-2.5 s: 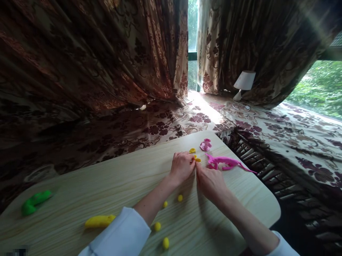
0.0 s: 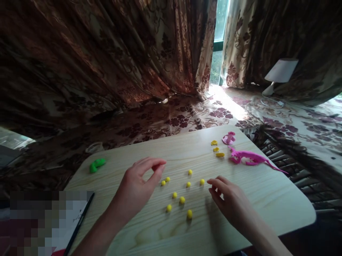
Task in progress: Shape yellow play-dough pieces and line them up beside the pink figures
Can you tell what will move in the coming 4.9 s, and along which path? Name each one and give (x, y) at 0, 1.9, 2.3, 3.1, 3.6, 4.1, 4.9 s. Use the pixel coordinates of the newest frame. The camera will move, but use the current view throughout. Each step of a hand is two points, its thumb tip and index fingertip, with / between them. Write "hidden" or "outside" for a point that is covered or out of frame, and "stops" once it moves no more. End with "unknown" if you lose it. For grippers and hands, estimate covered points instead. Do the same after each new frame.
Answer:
yellow play-dough piece: (202, 182) hidden hidden (150, 235) (152, 235) (155, 237) (145, 232)
left hand: (165, 167)/(168, 164) (120, 214)/(152, 196) (137, 212)/(171, 204) (132, 249)/(139, 238) outside/(129, 238) outside/(112, 247) outside/(125, 249)
right hand: (214, 188)/(208, 183) (140, 229)/(125, 206) (143, 222)/(133, 197) (138, 243)/(137, 252) (136, 240)/(146, 253) (131, 243)/outside (119, 245)/outside

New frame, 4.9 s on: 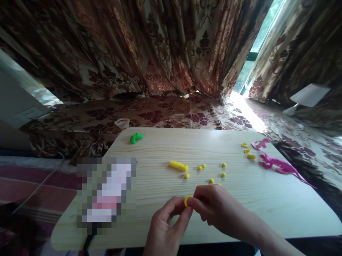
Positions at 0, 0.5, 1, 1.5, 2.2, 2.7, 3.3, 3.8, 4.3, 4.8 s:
yellow play-dough piece: (188, 202) (211, 201) (215, 196) (213, 196) (214, 194) (214, 196) (215, 195) (211, 192) (218, 197) (208, 204)
left hand: (194, 206)/(198, 204) (214, 204)/(218, 201) (217, 200)/(220, 199) (213, 200)/(213, 206) (216, 198)/(214, 196) (216, 200)/(217, 203) (217, 199)/(216, 195) (214, 193)/(216, 197) (222, 202)/(226, 198) (205, 201)/(206, 207)
right hand: (192, 200)/(198, 215) (216, 203)/(211, 205) (223, 195)/(220, 204) (219, 198)/(219, 204) (221, 196)/(218, 199) (220, 198)/(218, 203) (221, 197)/(218, 199) (226, 199)/(223, 195) (223, 198)/(219, 199) (220, 209)/(209, 196)

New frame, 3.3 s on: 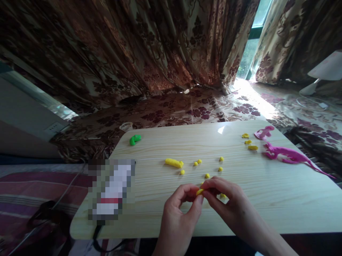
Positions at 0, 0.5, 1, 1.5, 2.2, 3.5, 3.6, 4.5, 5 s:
yellow play-dough piece: (199, 192) (196, 189) (202, 194) (197, 200) (191, 197) (191, 199) (191, 199) (189, 202) (189, 202)
left hand: (202, 196)/(202, 192) (198, 190)/(201, 194) (205, 199)/(211, 194) (194, 197)/(196, 203) (187, 210)/(194, 199) (183, 209)/(194, 198) (182, 209)/(193, 199) (170, 179)/(173, 170) (177, 167)/(180, 164)
right hand: (205, 194)/(202, 196) (210, 195)/(206, 192) (206, 195)/(203, 196) (208, 205)/(198, 192) (205, 221)/(194, 206) (207, 226)/(191, 205) (207, 226)/(190, 205) (178, 165)/(183, 166) (185, 157)/(187, 162)

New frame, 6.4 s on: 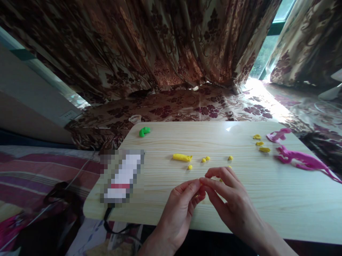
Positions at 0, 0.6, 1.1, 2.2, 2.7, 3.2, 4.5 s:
left hand: (199, 181)/(206, 183) (182, 171)/(204, 166) (188, 174)/(211, 172) (205, 187)/(206, 187) (205, 185)/(204, 183) (207, 188)/(206, 188) (210, 199)/(210, 183)
right hand: (208, 188)/(197, 179) (199, 201)/(189, 179) (210, 189)/(199, 183) (212, 196)/(205, 192) (216, 198)/(208, 189) (215, 199)/(206, 194) (214, 193)/(212, 195)

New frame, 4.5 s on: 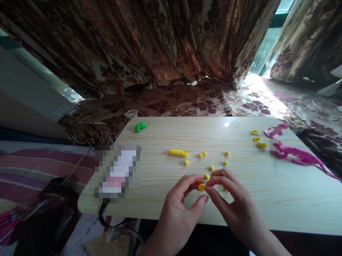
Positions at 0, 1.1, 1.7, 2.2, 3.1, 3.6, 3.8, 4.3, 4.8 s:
yellow play-dough piece: (202, 187) (205, 190) (206, 194) (203, 198) (200, 183) (201, 182) (203, 182) (202, 180) (204, 185)
left hand: (205, 194)/(206, 178) (204, 191)/(208, 190) (207, 195)/(210, 195) (208, 200)/(210, 201) (203, 186)/(201, 184) (204, 186)/(204, 182) (206, 188)/(205, 180) (203, 185)/(203, 178) (202, 188)/(206, 186)
right hand: (210, 188)/(208, 190) (213, 190)/(203, 183) (212, 192)/(204, 194) (207, 199)/(205, 205) (213, 187)/(207, 177) (209, 186)/(206, 185) (210, 185)/(208, 186) (213, 186)/(210, 184) (211, 188)/(199, 182)

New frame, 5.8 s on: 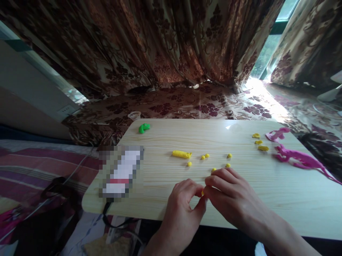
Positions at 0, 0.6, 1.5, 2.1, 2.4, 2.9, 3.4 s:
yellow play-dough piece: (203, 193) (205, 186) (205, 185) (205, 182) (209, 183) (209, 188) (210, 182)
left hand: (202, 197)/(208, 199) (208, 189)/(207, 183) (211, 189)/(209, 184) (208, 186)/(207, 180) (211, 187)/(210, 182) (212, 190)/(215, 182) (211, 187)/(213, 178)
right hand: (209, 197)/(209, 201) (217, 188)/(212, 181) (214, 188)/(208, 187) (216, 187)/(211, 183) (217, 189)/(212, 181) (217, 190)/(208, 189) (222, 187)/(216, 184)

